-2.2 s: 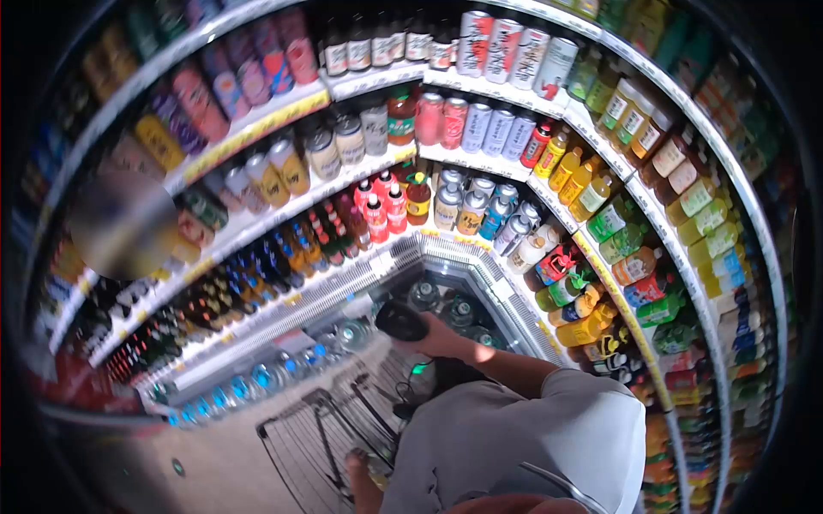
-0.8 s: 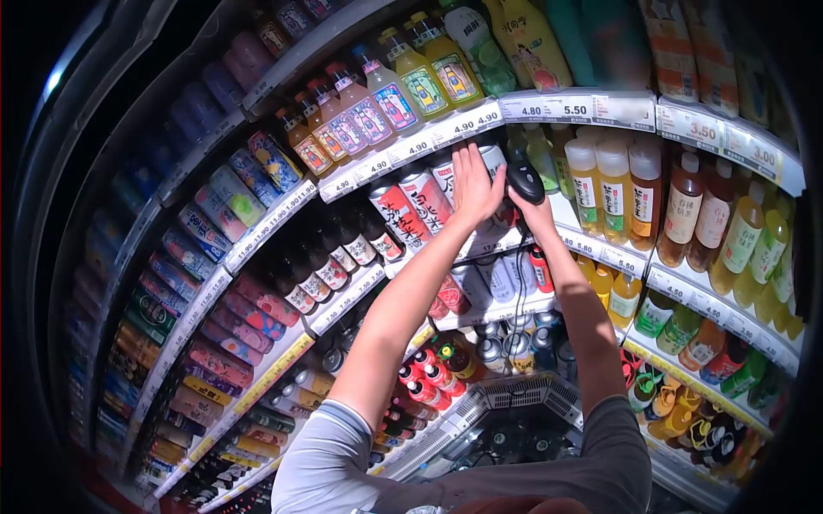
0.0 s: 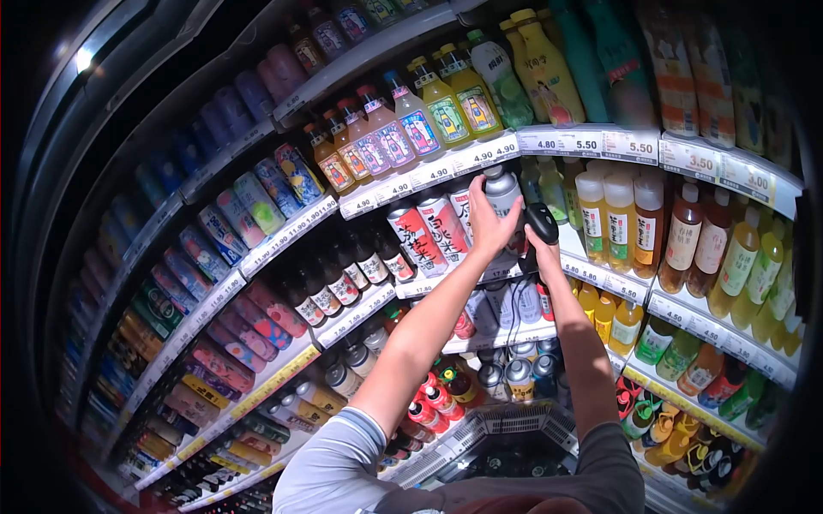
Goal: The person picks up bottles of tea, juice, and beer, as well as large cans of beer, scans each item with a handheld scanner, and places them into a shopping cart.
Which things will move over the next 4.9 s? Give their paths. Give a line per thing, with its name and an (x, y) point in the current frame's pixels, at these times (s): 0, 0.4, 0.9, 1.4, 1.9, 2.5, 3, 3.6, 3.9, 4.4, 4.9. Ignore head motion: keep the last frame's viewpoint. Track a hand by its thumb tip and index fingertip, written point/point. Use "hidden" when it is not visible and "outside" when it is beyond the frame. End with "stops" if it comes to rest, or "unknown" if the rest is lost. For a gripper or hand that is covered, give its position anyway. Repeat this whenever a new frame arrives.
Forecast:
black handheld barcode scanner: (541, 222) (550, 230) (544, 347) hidden hidden outside outside outside outside outside outside
large white beer can with green lettering: (504, 202) (516, 225) (492, 355) (437, 507) outside outside outside outside outside outside outside
left hand: (518, 199)/(482, 175) (535, 230)/(501, 195) (508, 367)/(476, 332) outside/(375, 499) outside outside outside outside outside outside outside
right hand: (526, 227)/(529, 218) (537, 234)/(540, 222) (526, 356)/(527, 338) (443, 486)/(433, 480) outside outside outside outside outside outside outside

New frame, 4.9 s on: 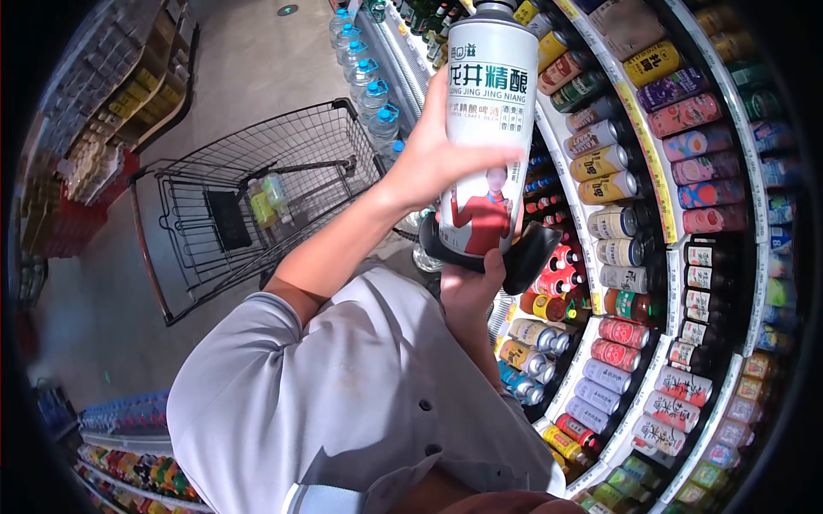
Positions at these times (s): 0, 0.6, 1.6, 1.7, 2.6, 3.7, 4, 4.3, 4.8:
black handheld barcode scanner: (530, 257) (526, 274) (536, 274) (537, 274) (553, 251) (544, 268) (525, 264) (501, 250) (521, 292)
large white beer can with green lettering: (487, 135) (492, 148) (504, 155) (505, 155) (522, 158) (518, 154) (480, 148) (435, 146) (412, 151)
left hand: (505, 133)/(489, 81) (506, 144)/(451, 70) (520, 220)/(471, 71) (516, 230)/(473, 73) (502, 256)/(490, 98) (495, 214)/(483, 94) (438, 94)/(480, 95) (403, 93)/(456, 102) (390, 106)/(431, 115)
right hand: (496, 252)/(505, 205) (477, 261)/(522, 209) (488, 264)/(521, 212) (489, 263)/(523, 212) (534, 253)/(512, 209) (499, 250)/(541, 208) (468, 249)/(517, 206) (461, 252)/(495, 201) (497, 323)/(499, 282)

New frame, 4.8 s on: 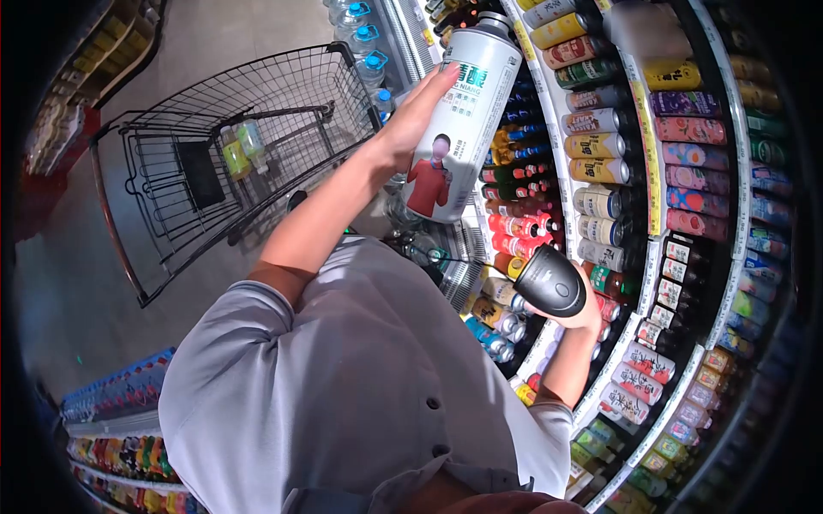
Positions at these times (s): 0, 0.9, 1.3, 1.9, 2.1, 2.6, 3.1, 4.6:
black handheld barcode scanner: (550, 280) (475, 235) (407, 266) (403, 283) (401, 272) (454, 296) (510, 329) (503, 381)
large white beer can with green lettering: (460, 123) (319, 105) (285, 147) (300, 163) (293, 167) (288, 158) stops
left hand: (444, 70)/(481, 87) (317, 85)/(317, 78) (293, 146)/(280, 129) (290, 170)/(287, 174) (283, 180)/(277, 190) (309, 130)/(311, 127) (541, 244)/(552, 235) (619, 438)/(642, 431)
right hand: (526, 307)/(530, 268) (455, 265)/(470, 239) (387, 277)/(393, 278) (385, 291)/(389, 296) (384, 283)/(393, 277) (439, 300)/(443, 296) (502, 325)/(497, 324) (506, 373)/(507, 370)

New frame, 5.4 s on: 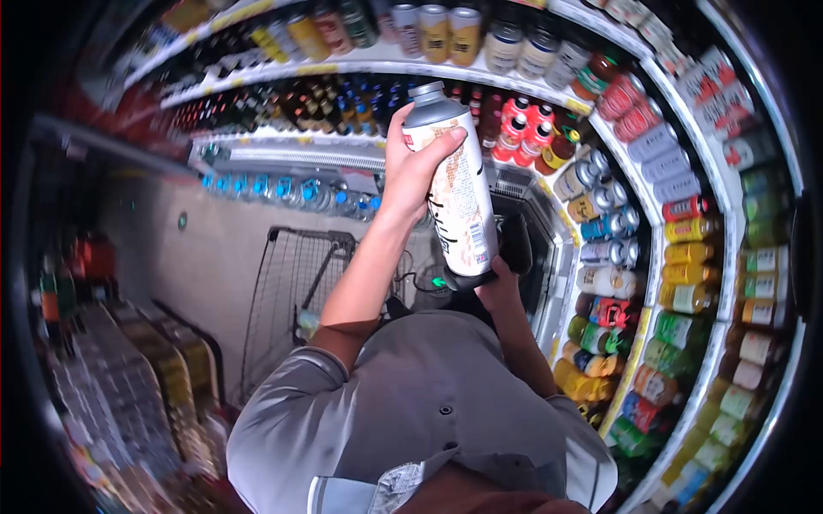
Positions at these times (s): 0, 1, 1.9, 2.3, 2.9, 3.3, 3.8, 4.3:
black handheld barcode scanner: (514, 243) (339, 282) (306, 311) (302, 299) (379, 317) (419, 306) (395, 278) (493, 262)
large white can with gold pattern and black calligraphy: (453, 186) (275, 260) (287, 286) (295, 286) (303, 288) (327, 285) (333, 297) (333, 297)
left hand: (462, 137)/(430, 106) (228, 303)/(225, 268) (261, 290)/(260, 273) (271, 289)/(273, 275) (305, 288)/(291, 292) (329, 286)/(317, 285) (347, 328)/(350, 335) (307, 255)/(300, 252)
right hand: (492, 259)/(477, 230) (325, 314)/(326, 275) (315, 328)/(314, 313) (310, 310)/(309, 302) (377, 337)/(384, 329) (411, 322)/(420, 321) (387, 298)/(398, 289) (473, 281)/(479, 273)

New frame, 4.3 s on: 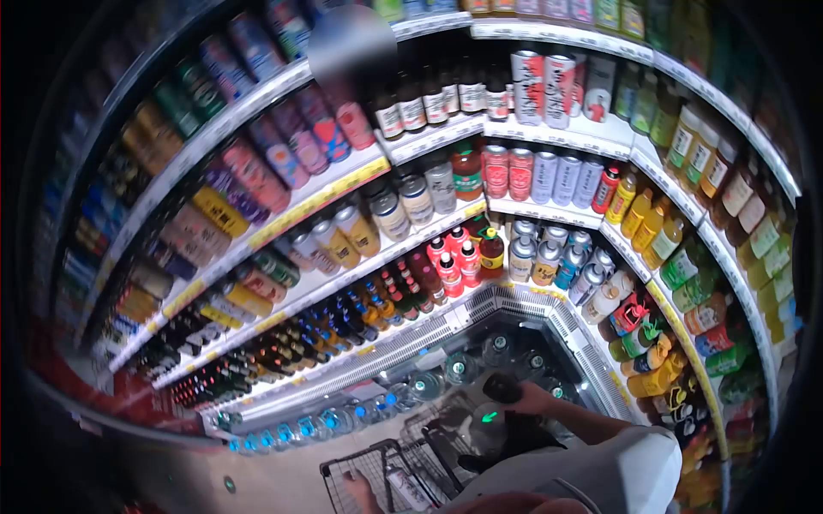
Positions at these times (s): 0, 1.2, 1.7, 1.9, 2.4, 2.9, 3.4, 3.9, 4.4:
black handheld barcode scanner: (503, 388) (583, 303) (586, 297) (585, 305) (534, 316) (430, 425) (385, 486) (385, 505) (383, 512)
large white can with pink peach design: (558, 90) (537, 88) (548, 114) (532, 127) (457, 326) (379, 422) (348, 455) (348, 454) (357, 455)
left hand: (363, 473)/(355, 473) (586, 71)/(564, 52) (604, 119)/(591, 83) (606, 133)/(587, 92) (510, 291)/(460, 255) (337, 466)/(286, 455) outside outside outside
right hand: (498, 412)/(500, 403) (575, 313)/(577, 307) (579, 306)/(579, 304) (576, 309)/(576, 305) (527, 331)/(511, 315) (435, 458)/(403, 424) (394, 509)/(373, 488) outside/(377, 507) outside

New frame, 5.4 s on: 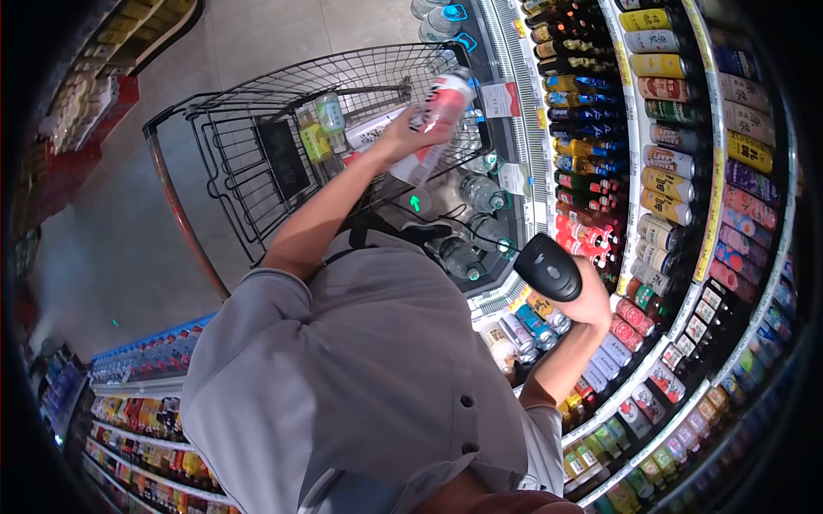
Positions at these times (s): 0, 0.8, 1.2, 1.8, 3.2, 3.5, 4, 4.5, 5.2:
black handheld barcode scanner: (548, 267) (504, 268) (519, 274) (564, 298) (605, 385) (599, 392) (602, 348) (599, 279) (552, 248)
large white can with pink peach design: (432, 127) (393, 148) (375, 164) hidden hidden hidden hidden hidden (397, 185)
large white can with red lychee design: (666, 382) (666, 382) (666, 382) (666, 382) (664, 389) (639, 394) (607, 315) (589, 200) (496, 150)
left hand: (440, 136)/(425, 111) (382, 165)/(378, 141) (391, 159)/(393, 160) (492, 101)/(486, 89) (655, 410)/(674, 410) (634, 410)/(644, 425) (622, 373)/(652, 371) (649, 236)/(647, 206) (499, 115)/(532, 149)
right hand: (536, 289)/(543, 275) (489, 279)/(491, 274) (503, 283)/(499, 284) (555, 305)/(549, 296) (609, 380)/(611, 377) (605, 394)/(609, 383) (604, 349)/(612, 328) (581, 279)/(598, 254) (521, 260)/(529, 238)

